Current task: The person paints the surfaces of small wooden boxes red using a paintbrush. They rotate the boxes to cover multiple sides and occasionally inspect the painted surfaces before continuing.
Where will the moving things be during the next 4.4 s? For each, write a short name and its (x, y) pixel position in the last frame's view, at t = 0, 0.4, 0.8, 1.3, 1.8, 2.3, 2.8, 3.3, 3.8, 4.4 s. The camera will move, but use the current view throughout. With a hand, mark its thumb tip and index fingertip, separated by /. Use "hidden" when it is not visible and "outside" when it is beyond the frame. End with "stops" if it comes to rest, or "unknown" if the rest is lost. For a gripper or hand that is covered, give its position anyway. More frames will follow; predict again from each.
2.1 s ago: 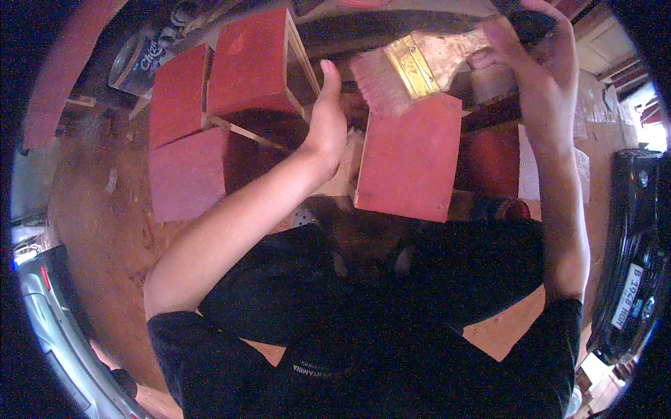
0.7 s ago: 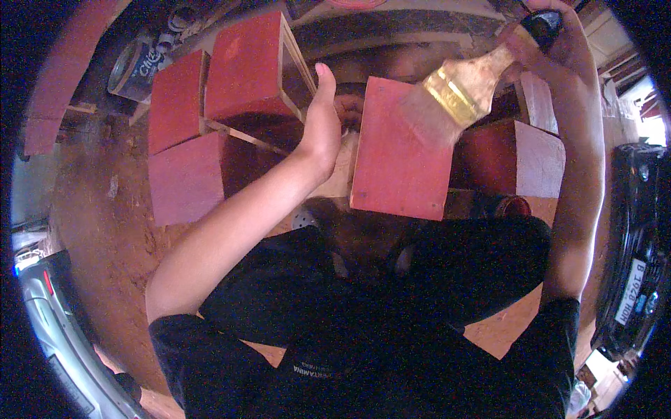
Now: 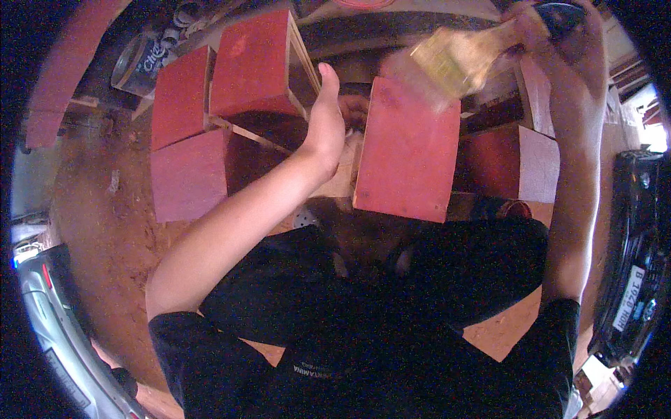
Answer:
wide wooden paintbrush with black tip: (474, 52) (476, 43) (432, 70) (437, 129) (472, 150) (526, 165) (505, 132) (461, 121) (439, 52) (461, 28)
red open-sided wooden box: (407, 151) (407, 151) (407, 149) (409, 155) (417, 160) (435, 171) (435, 167) (423, 161) (406, 151) (420, 153)
left hand: (315, 64)/(384, 107) (316, 64)/(381, 112) (311, 63)/(383, 104) (317, 65)/(384, 113) (324, 63)/(389, 118) (342, 69)/(406, 127) (344, 68)/(405, 124) (331, 66)/(391, 106) (314, 62)/(383, 101) (320, 62)/(389, 113)
right hand: (503, 11)/outside (505, 13)/outside (463, 29)/outside (464, 64)/outside (492, 95)/(489, 0) (562, 126)/(583, 29) (536, 33)/outside (495, 58)/outside (483, 10)/outside outside

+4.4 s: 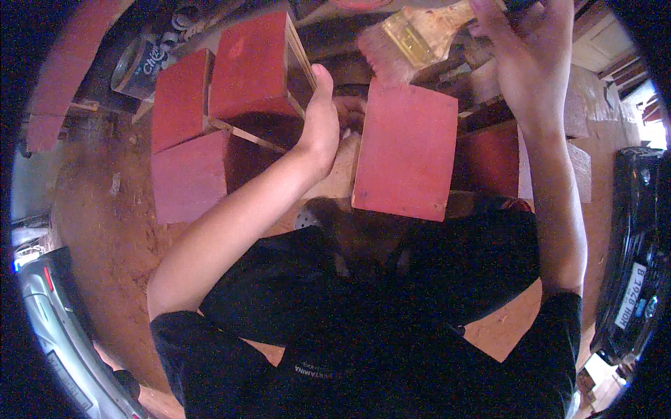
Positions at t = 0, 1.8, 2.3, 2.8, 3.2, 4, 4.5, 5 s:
wide wooden paintbrush with black tip: (435, 26) (515, 56) (511, 78) (549, 78) (550, 57) (479, 19) (480, 23) (471, 23)
red open-sided wooden box: (405, 150) (417, 166) (419, 167) (428, 171) (392, 120) stops
left hand: (309, 65)/(376, 112) (321, 72)/(382, 126) (326, 72)/(389, 124) (335, 72)/(392, 121) (369, 71)/(358, 94) unknown
right hand: outside (537, 22)/outside (544, 44)/(567, 4) (562, 37)/(583, 2) unknown

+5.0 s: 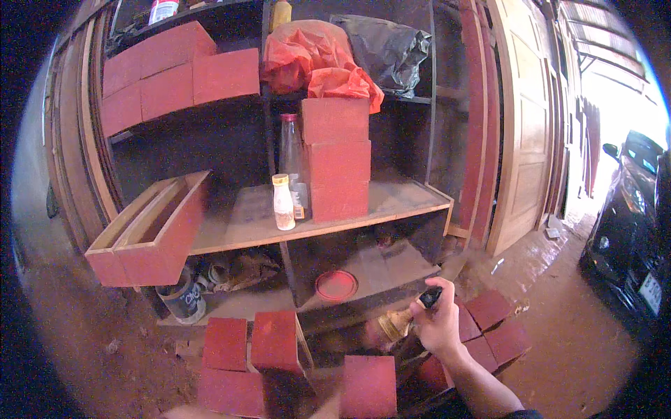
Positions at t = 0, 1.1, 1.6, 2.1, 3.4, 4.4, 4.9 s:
wide wooden paintbrush with black tip: (402, 318) (395, 319) (398, 319) (409, 312) (418, 312) stops
red open-sided wooden box: (368, 387) (368, 387) (368, 387) (375, 384) (365, 357) (372, 360) (374, 359)
left hand: outside (308, 355)/(322, 360) (326, 355)/(350, 370) (331, 366)/(374, 365) (329, 383)/(359, 356) (347, 373)/(359, 364) (329, 383)/(329, 379)
right hand: (416, 305)/(430, 282) (399, 300)/(408, 280) (397, 303)/(406, 280) (415, 296)/(426, 272) (432, 293)/(443, 268) stops

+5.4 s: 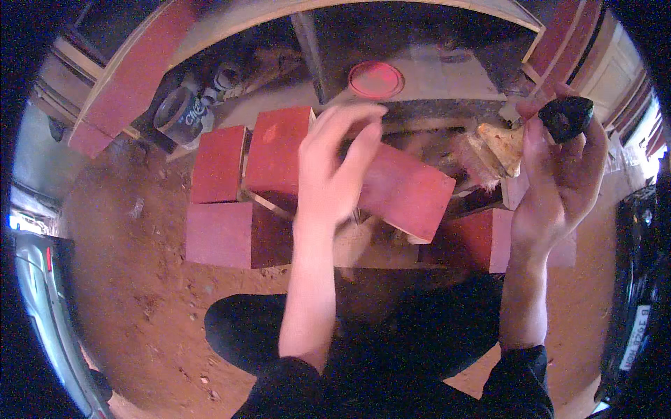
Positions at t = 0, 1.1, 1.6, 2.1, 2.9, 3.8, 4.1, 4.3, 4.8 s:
wide wooden paintbrush with black tip: (508, 145) (539, 160) (560, 198) (561, 194) (557, 196) (554, 190) (556, 187) (561, 190) (549, 182)
red open-sided wooden box: (404, 195) (414, 210) (408, 219) (406, 218) (404, 219) (402, 217) stops
left hand: (374, 137)/(374, 129) (481, 169)/(446, 187) (455, 176)/(419, 182) (442, 194)/(428, 192) (440, 196)/(427, 195) (432, 160)/(404, 179) (419, 134)/(409, 175) (398, 116)/(409, 158) (336, 206)/(335, 196)
right hand: (540, 118)/(567, 89) (546, 122)/(564, 88) (579, 165)/(595, 127) (584, 161)/(601, 126) (577, 160)/(595, 120) (568, 156)/(590, 114) (572, 155)/(591, 114) (582, 149)/(598, 110) (570, 148)/(591, 112)

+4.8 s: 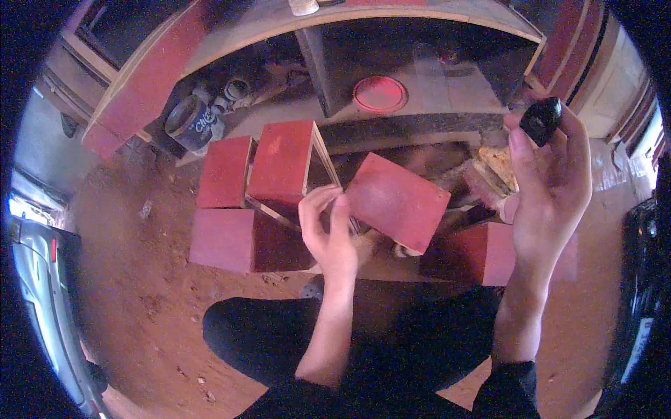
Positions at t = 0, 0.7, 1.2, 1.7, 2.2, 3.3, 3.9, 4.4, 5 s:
wide wooden paintbrush with black tip: (503, 162) (478, 156) (477, 162) (475, 164) (467, 155) (466, 164) (459, 165) (470, 173) (424, 207)
red open-sided wooden box: (395, 204) (395, 204) (396, 205) (398, 210) (401, 205) (404, 213) (399, 211) (391, 220) (358, 257)
left hand: (332, 195)/(332, 189) (425, 249)/(405, 225) (434, 251)/(405, 230) (430, 262)/(401, 231) (427, 254)/(409, 224) (361, 230)/(392, 214) (362, 222)/(380, 202) (338, 232)/(368, 206) (296, 276)/(337, 249)
right hand: (518, 131)/(541, 98) (491, 131)/(514, 101) (497, 137)/(519, 104) (495, 141)/(519, 103) (486, 134)/(513, 107) (503, 137)/(526, 113) (484, 137)/(496, 114) (487, 149)/(495, 133) (445, 183)/(464, 149)

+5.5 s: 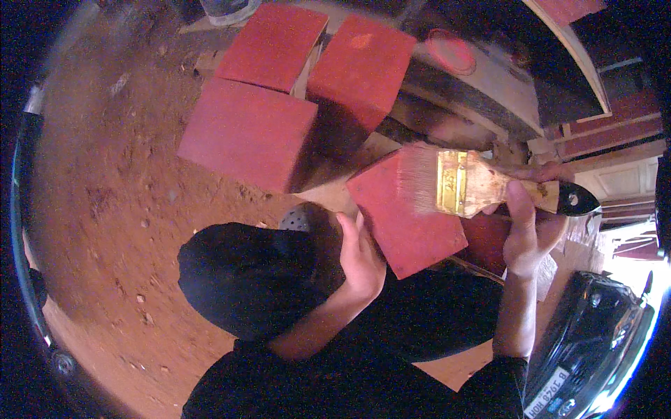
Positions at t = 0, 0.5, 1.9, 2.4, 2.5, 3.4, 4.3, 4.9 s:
wide wooden paintbrush with black tip: (485, 186) (514, 156) (601, 268) (496, 329) (491, 326) (467, 302) hidden hidden
red open-sided wooden box: (406, 212) (411, 204) (449, 170) (446, 165) stops
left hand: (331, 210)/(377, 185) (337, 205)/(382, 181) (383, 173)/(421, 160) (380, 161)/(421, 154) (380, 161)/(421, 155) (380, 159)/(420, 153) (339, 176)/(365, 169) (349, 273)/(385, 232)
right hand: (508, 185)/(529, 169) (536, 160)/(555, 155) (605, 297)/(603, 287) (486, 349)/(488, 340) (483, 346)/(484, 337) (452, 311)/(448, 310) (447, 289)/(455, 274) (437, 195)/(443, 180)

